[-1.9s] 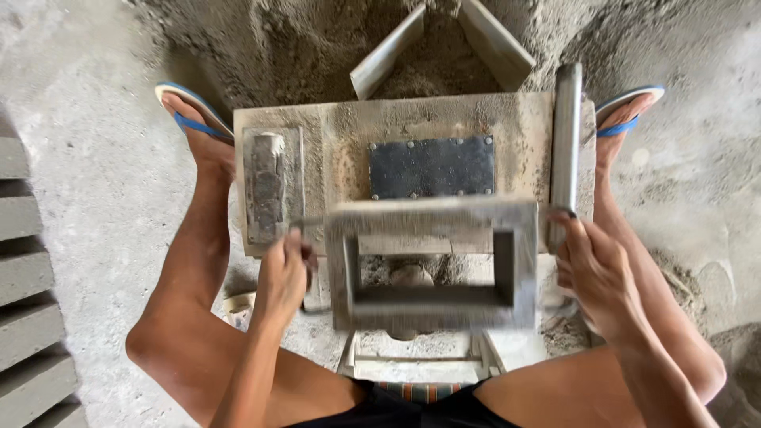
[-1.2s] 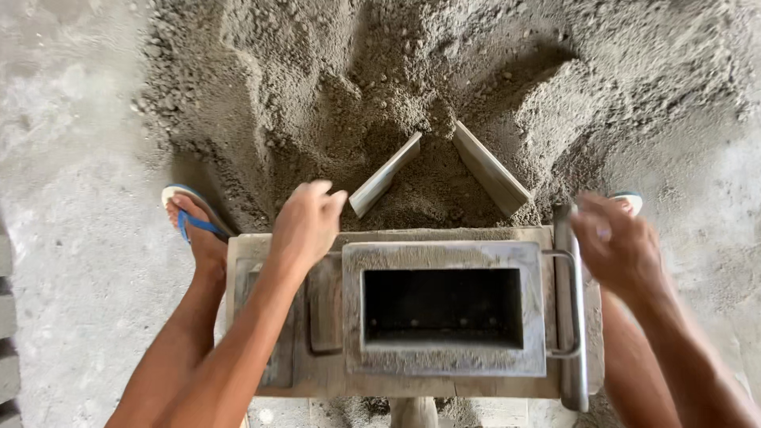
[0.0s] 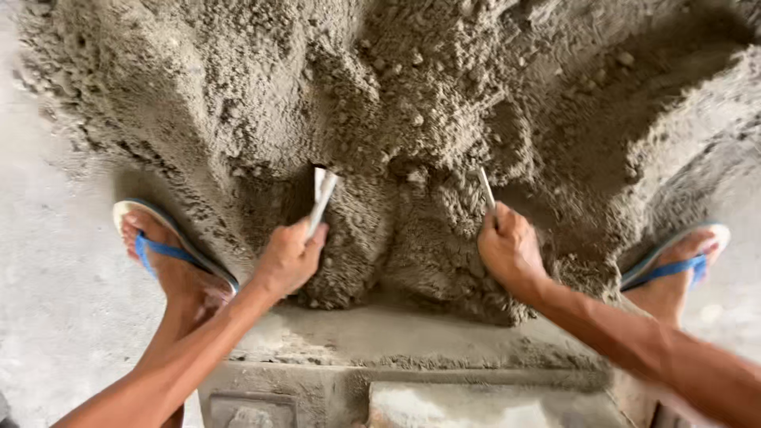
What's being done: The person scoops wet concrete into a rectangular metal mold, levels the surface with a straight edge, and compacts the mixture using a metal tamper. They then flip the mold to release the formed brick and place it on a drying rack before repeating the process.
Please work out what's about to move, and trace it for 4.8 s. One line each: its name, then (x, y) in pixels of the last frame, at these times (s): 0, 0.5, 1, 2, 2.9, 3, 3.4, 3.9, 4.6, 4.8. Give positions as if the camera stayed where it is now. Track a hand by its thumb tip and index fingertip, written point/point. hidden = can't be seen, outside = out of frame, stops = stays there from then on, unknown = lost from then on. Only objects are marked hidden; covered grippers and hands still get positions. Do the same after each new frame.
flat metal scooping plate: (319, 208) (365, 217) outside outside (403, 204) (399, 200) (364, 267) outside outside outside
flat metal scooping plate: (487, 196) (527, 202) (754, 338) outside (441, 296) (451, 301) (496, 342) outside outside outside
left hand: (321, 234)/(319, 247) (361, 258)/(367, 248) outside outside (377, 248)/(375, 224) (373, 253)/(372, 231) (345, 306)/(341, 279) outside outside outside
right hand: (492, 222)/(488, 239) (520, 236)/(505, 228) (709, 392)/(670, 356) outside (461, 303)/(475, 307) (484, 315)/(492, 321) (517, 355)/(513, 332) outside outside outside

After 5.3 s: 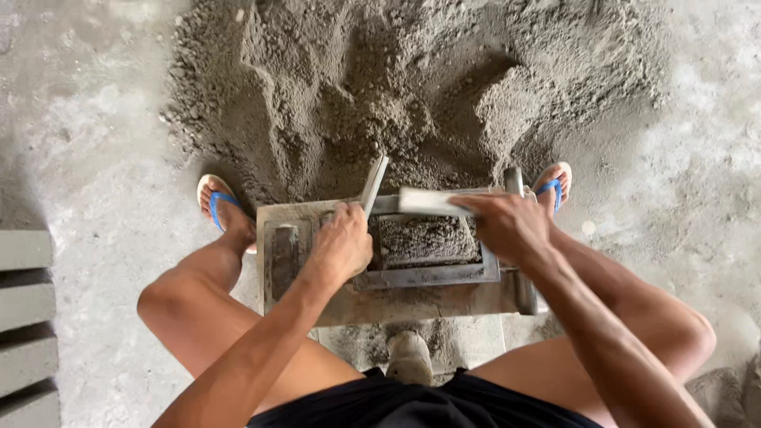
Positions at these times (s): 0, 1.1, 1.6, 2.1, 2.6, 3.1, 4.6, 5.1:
flat metal scooping plate: (372, 193) (341, 195) (339, 129) (392, 146) stops
flat metal scooping plate: (440, 203) (535, 215) (495, 135) (447, 141) (458, 142) stops
steel pipe tamper: (521, 241) (521, 241) (521, 241) (521, 241) (521, 241) (521, 241) (523, 228) (524, 224)
wooden press block with handle: hidden hidden hidden hidden hidden outside (427, 218) (438, 217)
left hand: (362, 237)/(357, 217) (330, 235)/(344, 202) (337, 133)/(332, 126) (362, 145)/(360, 142) (305, 260)/(288, 203) (142, 311)/(138, 306) (477, 243)/(456, 204) (486, 243)/(471, 208)
right hand: (486, 213)/(456, 203) (549, 242)/(545, 243) (497, 138)/(504, 141) (438, 147)/(449, 130) (342, 229)/(346, 203) (168, 309)/(183, 310) (500, 220)/(519, 222) (514, 216)/(531, 214)

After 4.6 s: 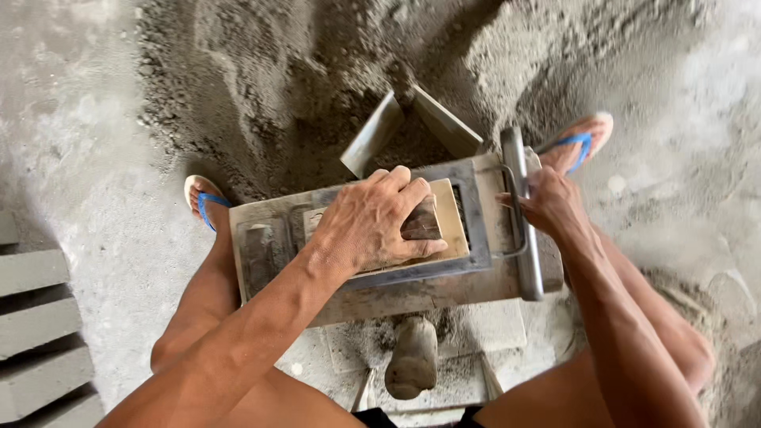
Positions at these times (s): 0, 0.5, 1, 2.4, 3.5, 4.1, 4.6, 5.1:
steel pipe tamper: (521, 214) (516, 212) (581, 183) (429, 292) (444, 287) (428, 254) (427, 289) (506, 212)
wooden press block with handle: (386, 228) (404, 222) (404, 227) (389, 225) (386, 227) (383, 230) (384, 235) (398, 228)
left hand: (441, 258)/(414, 211) (462, 250)/(440, 208) (466, 246)/(433, 207) (363, 279)/(349, 207) (362, 278)/(349, 209) (363, 284)/(348, 210) (367, 280)/(345, 207) (422, 259)/(411, 214)
right hand: (495, 206)/(520, 205) (511, 199)/(532, 194) (588, 173)/(569, 184) (406, 260)/(411, 289) (405, 253)/(407, 288) (396, 264)/(409, 273) (402, 261)/(409, 287) (500, 235)/(513, 232)

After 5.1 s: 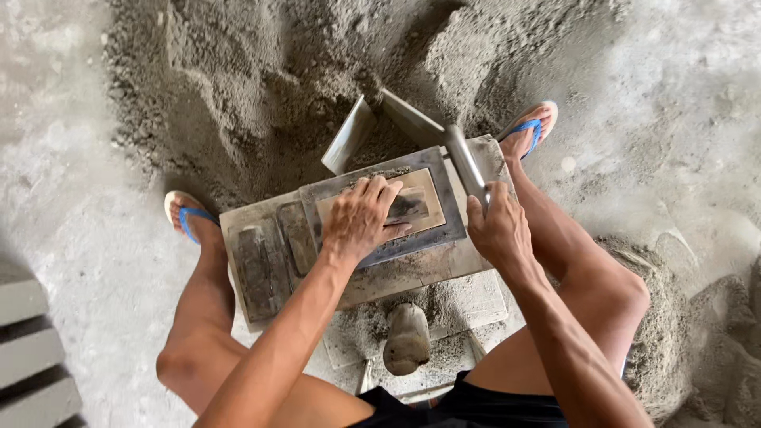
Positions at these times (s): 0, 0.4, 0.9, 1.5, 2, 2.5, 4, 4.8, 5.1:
wooden press block with handle: (383, 210) (380, 212) (62, 376) outside (247, 401) (272, 373) stops
thin metal smoothing blade: (635, 389) (635, 389) hidden hidden hidden hidden (587, 391) outside (499, 277)
left hand: (407, 236)/(394, 196) (406, 233)/(398, 199) (151, 356)/(89, 324) (251, 395)/(230, 396) (337, 219)/(314, 189) (387, 269)/(363, 232) (717, 383)/(682, 357) (590, 241)/(587, 206) (350, 239)/(346, 210)
right hand: (471, 207)/(483, 205) (441, 238)/(426, 205) (151, 366)/(106, 331) (226, 424)/(217, 402) (413, 250)/(415, 222) (393, 259)/(372, 218) (568, 375)/(561, 372) (711, 319)/(734, 326) (493, 277)/(512, 261)

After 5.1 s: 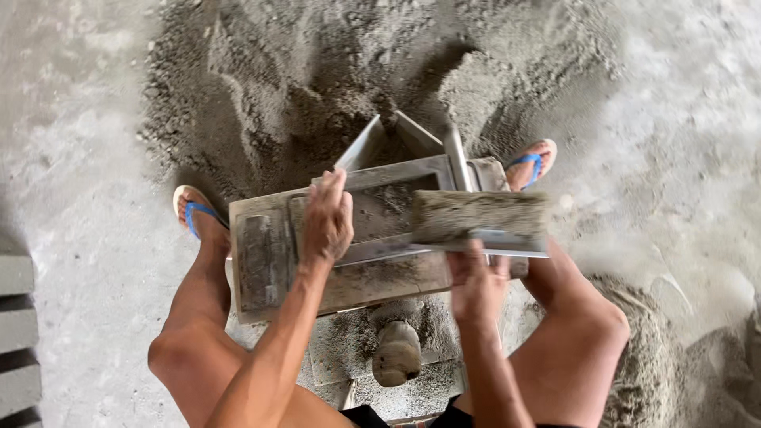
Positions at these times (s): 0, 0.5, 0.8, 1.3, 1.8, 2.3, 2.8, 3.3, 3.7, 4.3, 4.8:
thin metal smoothing blade: (480, 224) (464, 154) (330, 237) (428, 191) (412, 149) (384, 175) (398, 200) (393, 210) (474, 174) (459, 179) (332, 228)
left hand: (350, 198)/(349, 176) (320, 206)/(323, 180) (284, 218)/(288, 190) (350, 205)/(344, 180) (347, 202)/(345, 178) (309, 209)/(313, 182) (228, 233)/(233, 199) (330, 205)/(330, 178) (351, 199)/(350, 173) (342, 198)/(341, 171) (288, 218)/(290, 187)
right hand: (478, 249)/(496, 237) (498, 178)/(507, 163) (345, 241)/(362, 202) (431, 202)/(461, 159) (424, 155)/(430, 149) (398, 186)/(413, 171) (405, 199)/(429, 193) (403, 212)/(434, 183) (469, 192)/(495, 170) (470, 193)/(495, 186) (345, 232)/(368, 210)

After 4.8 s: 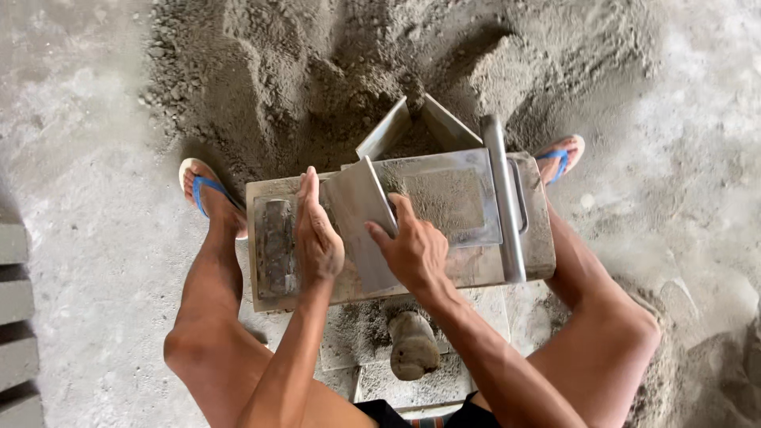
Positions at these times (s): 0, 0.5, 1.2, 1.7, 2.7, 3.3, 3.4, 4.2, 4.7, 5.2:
steel pipe tamper: (503, 199) (503, 199) (503, 199) (503, 199) (503, 199) (508, 193) (508, 192) (534, 228) (456, 243) (467, 199)
thin metal smoothing blade: (363, 226) (505, 201) (713, 386) hidden hidden (660, 394) stops
dark metal press plate with handle: (277, 246) (277, 246) (277, 246) (277, 246) (275, 242) (433, 200) (432, 200) (427, 195) (417, 206) (415, 206)
left hand: (315, 212)/(317, 176) (380, 198)/(376, 168) (748, 365)/(757, 356) (708, 297)/(693, 282) (292, 226)/(262, 235) (460, 225)/(442, 190) (460, 224)/(441, 190) (462, 221)/(449, 173) (408, 246)/(391, 181) (410, 250)/(391, 182)
right hand: (373, 228)/(398, 205) (508, 205)/(545, 179) outside (744, 326)/(729, 325) (468, 229)/(469, 206) (540, 219)/(526, 220) (540, 217)/(526, 218) (539, 210)/(535, 210) (442, 207)/(443, 236) (457, 187)/(458, 207)

